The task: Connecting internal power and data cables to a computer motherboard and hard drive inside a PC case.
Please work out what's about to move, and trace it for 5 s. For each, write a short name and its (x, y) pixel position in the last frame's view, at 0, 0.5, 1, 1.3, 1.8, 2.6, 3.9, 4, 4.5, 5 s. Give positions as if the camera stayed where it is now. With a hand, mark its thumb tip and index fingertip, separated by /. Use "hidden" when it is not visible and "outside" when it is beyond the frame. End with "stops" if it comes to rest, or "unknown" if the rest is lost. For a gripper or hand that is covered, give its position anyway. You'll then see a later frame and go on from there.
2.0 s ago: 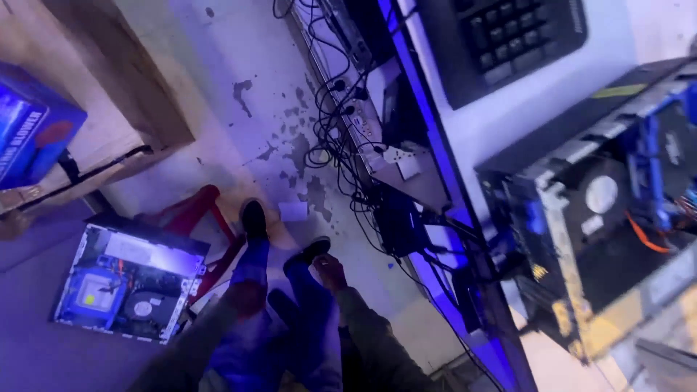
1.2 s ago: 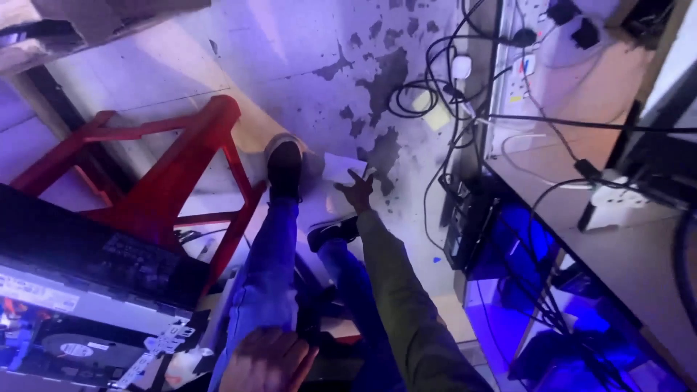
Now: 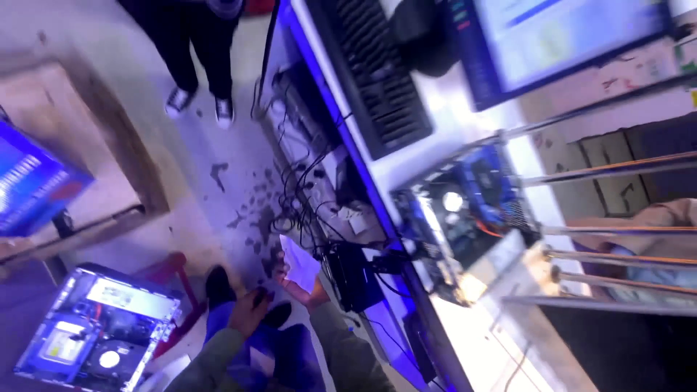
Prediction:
white paper slip: (300, 264) (346, 348) (433, 335) (421, 346) (418, 331) (341, 255) outside outside outside outside
left hand: (270, 303)/(268, 309) (342, 358)/(343, 340) (424, 382)/(417, 354) outside/(433, 348) (419, 352)/(437, 355) (319, 259)/(335, 265) (354, 314)/(360, 304) (385, 311)/(393, 301) outside outside
right hand: (299, 263)/(282, 254) (349, 331)/(342, 325) outside/(444, 363) (452, 390)/(446, 356) (465, 366)/(458, 370) (512, 384)/(502, 379) outside outside outside outside

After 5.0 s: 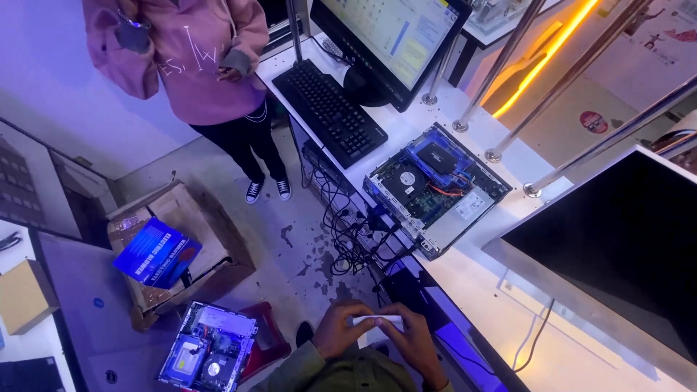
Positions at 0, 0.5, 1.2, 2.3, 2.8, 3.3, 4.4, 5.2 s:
white paper slip: (377, 323) (377, 325) (375, 328) (376, 327) (374, 327) (377, 329) (385, 328) (391, 325)
right hand: (377, 319)/(378, 315) (377, 315)/(377, 317) (377, 314)/(376, 319) (377, 317)/(377, 317) (375, 317)/(375, 319) (379, 316)/(380, 319) (389, 312)/(388, 314) (398, 310)/(397, 310)

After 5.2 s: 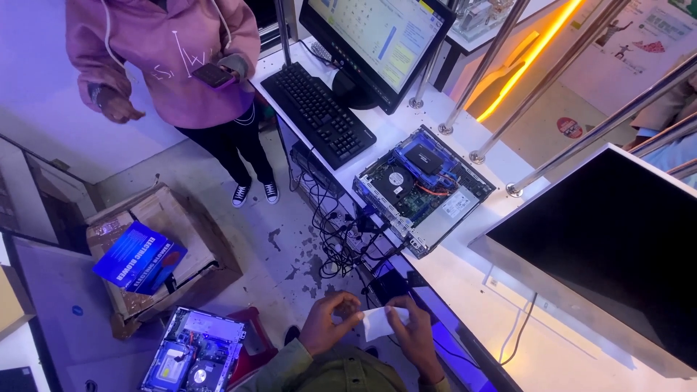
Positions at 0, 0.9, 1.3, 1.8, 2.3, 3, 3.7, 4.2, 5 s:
white paper slip: (381, 322) (369, 326) (369, 325) (368, 327) (366, 328) (365, 326) (368, 315) (490, 214) (396, 307)
left hand: (360, 312)/(358, 309) (365, 314)/(362, 318) (364, 315)/(362, 319) (364, 315)/(362, 319) (363, 317)/(361, 320) (363, 317)/(360, 320) (354, 306)/(356, 303) (261, 391)/outside (397, 299)/(404, 293)
right hand: (388, 308)/(387, 308) (369, 313)/(369, 315) (369, 314)/(370, 317) (368, 316)/(369, 317) (366, 320)/(366, 320) (366, 318)/(366, 318) (380, 306)/(386, 312) (508, 238)/(521, 221) (410, 298)/(410, 290)

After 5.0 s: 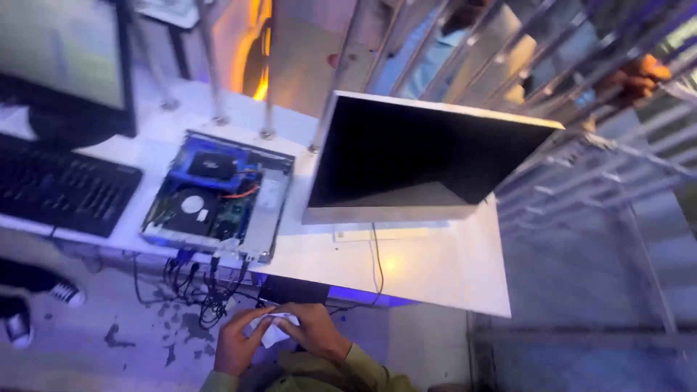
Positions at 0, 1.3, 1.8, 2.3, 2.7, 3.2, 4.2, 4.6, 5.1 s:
white paper slip: (273, 328) (352, 308) (340, 297) (342, 302) (356, 312) (355, 310) (356, 318) stops
left hand: (273, 317)/(276, 306) (339, 301)/(337, 297) (333, 294)/(331, 291) (333, 297)/(330, 291) (351, 299)/(350, 299) (349, 298)/(348, 301) (351, 311)/(349, 315) stops
right hand: (278, 314)/(275, 306) (436, 220)/(435, 192) unknown

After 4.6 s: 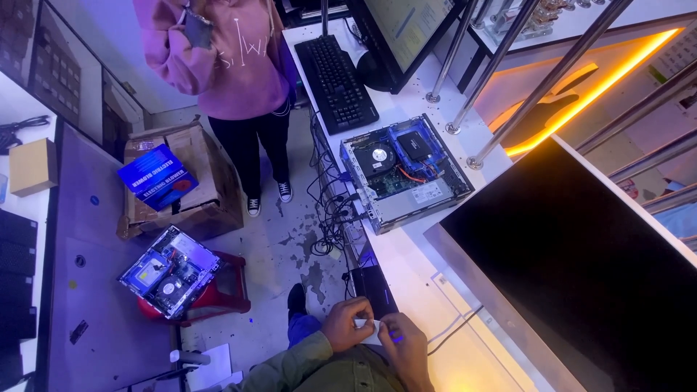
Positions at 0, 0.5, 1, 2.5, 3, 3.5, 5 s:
white paper slip: (371, 332) (370, 333) (368, 334) (363, 330) (383, 327) (373, 324) (411, 268)
left hand: (372, 322)/(369, 323) (372, 324)/(369, 325) (374, 325)/(370, 326) (370, 323)/(368, 327) (369, 322)/(366, 323) (360, 314)/(358, 316) (276, 155)/(325, 161)
right hand: (381, 327)/(381, 325) (376, 328)/(377, 326) (375, 327)/(376, 327) (376, 323)/(376, 324) (397, 313)/(397, 313) (385, 317)/(386, 313) (401, 275)/(420, 270)

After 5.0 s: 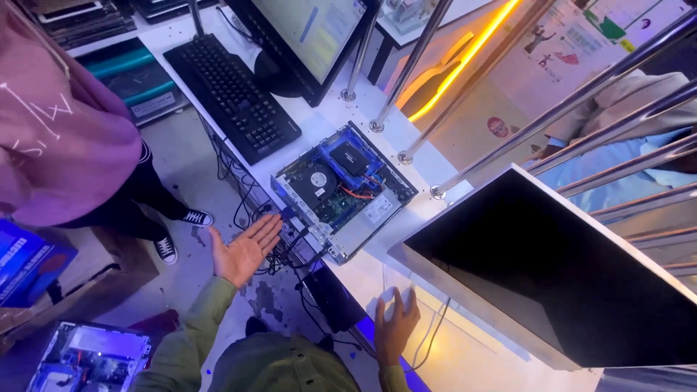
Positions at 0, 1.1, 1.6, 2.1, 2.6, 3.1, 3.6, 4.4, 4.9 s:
left hand: (205, 223)/(270, 213) (265, 217)/(265, 204) (286, 218)/(280, 209) (280, 212)/(281, 207) (279, 205)/(279, 212) (281, 204)/(279, 209) (278, 206)/(279, 211) stops

